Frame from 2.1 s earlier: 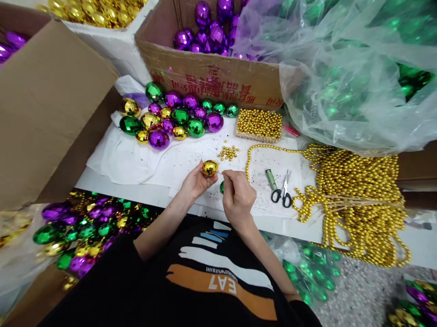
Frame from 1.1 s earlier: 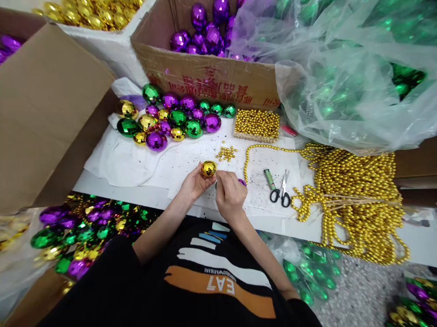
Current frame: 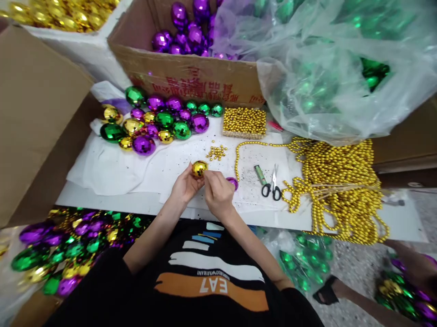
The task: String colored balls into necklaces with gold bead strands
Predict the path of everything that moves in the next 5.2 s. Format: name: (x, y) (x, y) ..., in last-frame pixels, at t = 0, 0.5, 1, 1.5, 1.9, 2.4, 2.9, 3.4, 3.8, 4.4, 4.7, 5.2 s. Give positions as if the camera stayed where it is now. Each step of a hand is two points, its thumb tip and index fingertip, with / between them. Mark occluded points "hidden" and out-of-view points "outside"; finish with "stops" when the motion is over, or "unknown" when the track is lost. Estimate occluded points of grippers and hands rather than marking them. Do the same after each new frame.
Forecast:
medium gold faceted ball: (199, 169) (208, 173) (216, 191) (216, 195) (204, 192) stops
long thin threading needle: hidden (188, 163) (206, 167) (282, 142) (260, 134) (216, 171) (213, 176) (213, 176) (211, 177) (211, 177) (205, 163) (198, 155)
tiny gold bead: hidden hidden hidden hidden hidden (199, 158) (197, 160) (196, 161) (196, 161) (195, 161) (208, 167) (218, 175)
left hand: (191, 163)/(199, 162) (185, 148)/(198, 153) (199, 165)/(203, 151) (221, 205)/(226, 193) (205, 169)/(209, 164) (199, 158)/(200, 156) (195, 158)/(199, 156) (195, 159)/(198, 157) (195, 159)/(198, 158) (196, 160)/(198, 159) (207, 163)/(210, 164) (203, 155)/(207, 158)
right hand: (208, 178)/(200, 173) (218, 180)/(214, 177) (213, 179)/(209, 185) (258, 170)/(250, 174) (251, 170)/(244, 172) (229, 183)/(224, 177) (227, 194)/(221, 191) (227, 195)/(221, 193) (226, 195)/(220, 192) (225, 194)/(219, 193) (219, 181)/(217, 172) (219, 177)/(214, 180)

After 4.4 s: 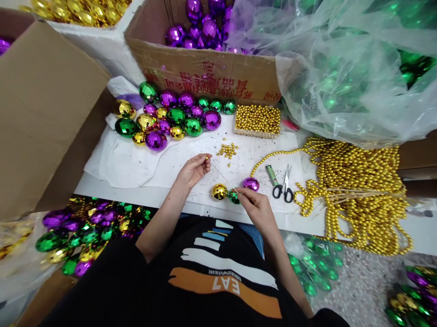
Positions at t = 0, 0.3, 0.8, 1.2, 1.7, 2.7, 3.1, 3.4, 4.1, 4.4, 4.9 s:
long thin threading needle: (223, 174) (218, 160) (211, 152) (233, 150) (251, 146) (235, 158) (235, 168) (238, 166) (235, 168) (234, 167) (221, 174)
large purple faceted ball: (212, 120) (212, 120) (212, 120) (212, 120) (212, 120) (212, 120) (215, 120) (209, 122) (199, 141) (198, 151) (198, 159)
tiny gold bead: (207, 158) (220, 165) (230, 173) (244, 172) (255, 171) hidden hidden hidden hidden hidden hidden
left hand: (208, 157)/(210, 156) (220, 160)/(223, 162) (217, 152)/(221, 155) (198, 141)/(200, 139) (197, 146)/(198, 145) (197, 126)/(187, 114) (225, 126)/(216, 108) (202, 111)/(207, 113) (185, 133)/(207, 136) (186, 144)/(207, 147) (187, 152)/(206, 155)
right hand: (237, 193)/(230, 191) (231, 179)/(229, 169) (231, 175)/(226, 178) (247, 175)/(246, 175) (256, 177)/(257, 176) (246, 184)/(247, 182) (243, 185)/(243, 184) (247, 184)/(247, 184) (247, 184)/(244, 185) (252, 178)/(250, 181) (240, 186)/(239, 189)

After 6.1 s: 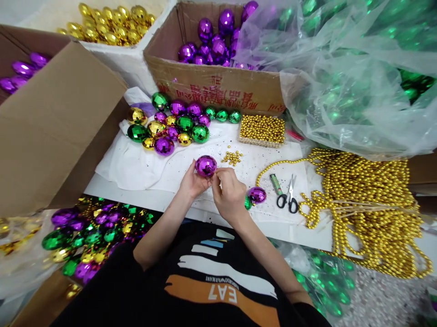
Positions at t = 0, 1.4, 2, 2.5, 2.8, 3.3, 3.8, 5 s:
large purple faceted ball: (206, 166) (205, 167) (204, 168) (205, 167) (205, 167) (203, 168) (204, 168) (218, 191)
left hand: (195, 160)/(210, 161) (196, 161)/(209, 161) (195, 162)/(209, 162) (194, 162)/(209, 162) (194, 162)/(208, 163) (193, 163)/(206, 164) (194, 162)/(208, 163) (199, 141)/(210, 141)
right hand: (217, 176)/(213, 181) (216, 177)/(212, 180) (217, 175)/(214, 177) (216, 177)/(212, 178) (216, 177)/(211, 179) (215, 176)/(211, 179) (215, 176)/(211, 178) (227, 173)/(224, 178)

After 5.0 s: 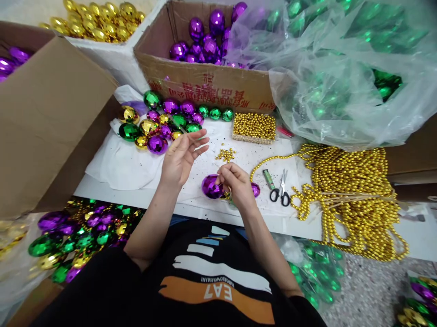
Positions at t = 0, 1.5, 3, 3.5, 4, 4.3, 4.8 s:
long thin threading needle: (207, 162) (212, 167) (355, 51) (337, 76) (317, 177) (248, 163) (240, 175)
large purple faceted ball: (212, 186) (228, 186) (197, 179) (192, 181) (193, 185) (190, 182) (202, 180)
left hand: (192, 137)/(203, 137) (193, 146)/(192, 143) (208, 184)/(208, 169) (202, 176)/(198, 173) (207, 181)/(200, 182) (203, 176)/(200, 173) (192, 130)/(188, 126)
right hand: (220, 168)/(218, 174) (231, 186)/(225, 186) (271, 114)/(258, 127) (277, 152)/(268, 157) (298, 177)/(290, 179) (254, 179)/(251, 179) (242, 183)/(241, 179)

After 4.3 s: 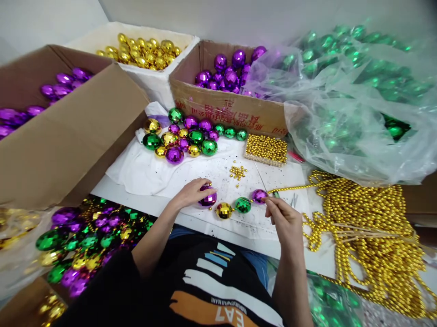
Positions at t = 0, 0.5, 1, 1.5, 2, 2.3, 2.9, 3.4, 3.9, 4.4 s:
long thin threading needle: (263, 183) (252, 194) (270, 195) (280, 200) (250, 188) (238, 184) (226, 181) (215, 168) (207, 157) (199, 148)
large purple faceted ball: (207, 195) (220, 195) stops
large green faceted ball: (209, 147) (210, 147) (219, 149) (219, 155) (218, 171) (215, 171) (212, 171) (212, 171) (214, 173) (214, 162)
left hand: (217, 190)/(213, 187) (211, 145)/(207, 141) (223, 156)/(220, 140) (225, 152)/(218, 146) (210, 161)/(218, 163) (206, 160)/(218, 163) (202, 160)/(214, 164) (203, 161)/(215, 165) (206, 161)/(217, 164) (199, 146)/(200, 148)
right hand: (268, 200)/(264, 200) (255, 202)/(253, 198) (268, 200)/(269, 207) (276, 196)/(280, 197) (278, 204)/(274, 199) (257, 200)/(253, 193) (233, 192)/(225, 185) (228, 185)/(220, 178) (224, 181)/(215, 176) (230, 177)/(227, 175)

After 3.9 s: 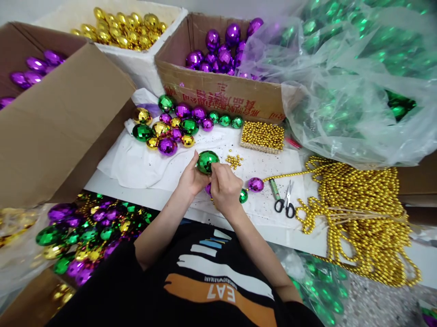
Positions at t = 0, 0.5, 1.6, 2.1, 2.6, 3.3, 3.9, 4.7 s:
long thin threading needle: (196, 146) (188, 137) (271, 144) (268, 162) (235, 177) (232, 175) (230, 167) (219, 185)
large green faceted ball: (208, 163) (206, 151) (202, 171) stops
large gold faceted ball: (161, 129) (161, 129) (161, 129) (161, 129) (161, 129) (161, 129) (177, 135) (200, 144)
tiny gold bead: hidden hidden hidden hidden (224, 153) (228, 163) (235, 188) hidden
left hand: (198, 150)/(210, 153) (188, 134)/(190, 137) (211, 172)/(212, 162) (236, 175)/(235, 176) (222, 152)/(222, 149) (226, 159)/(226, 153) (170, 121)/(157, 122) (189, 136)/(199, 138)
right hand: (216, 170)/(207, 165) (222, 166)/(219, 164) (265, 157)/(262, 162) (256, 191)/(254, 193) (244, 195)/(240, 192) (237, 192)/(235, 189) (234, 193)/(235, 192) (230, 201)/(226, 195)

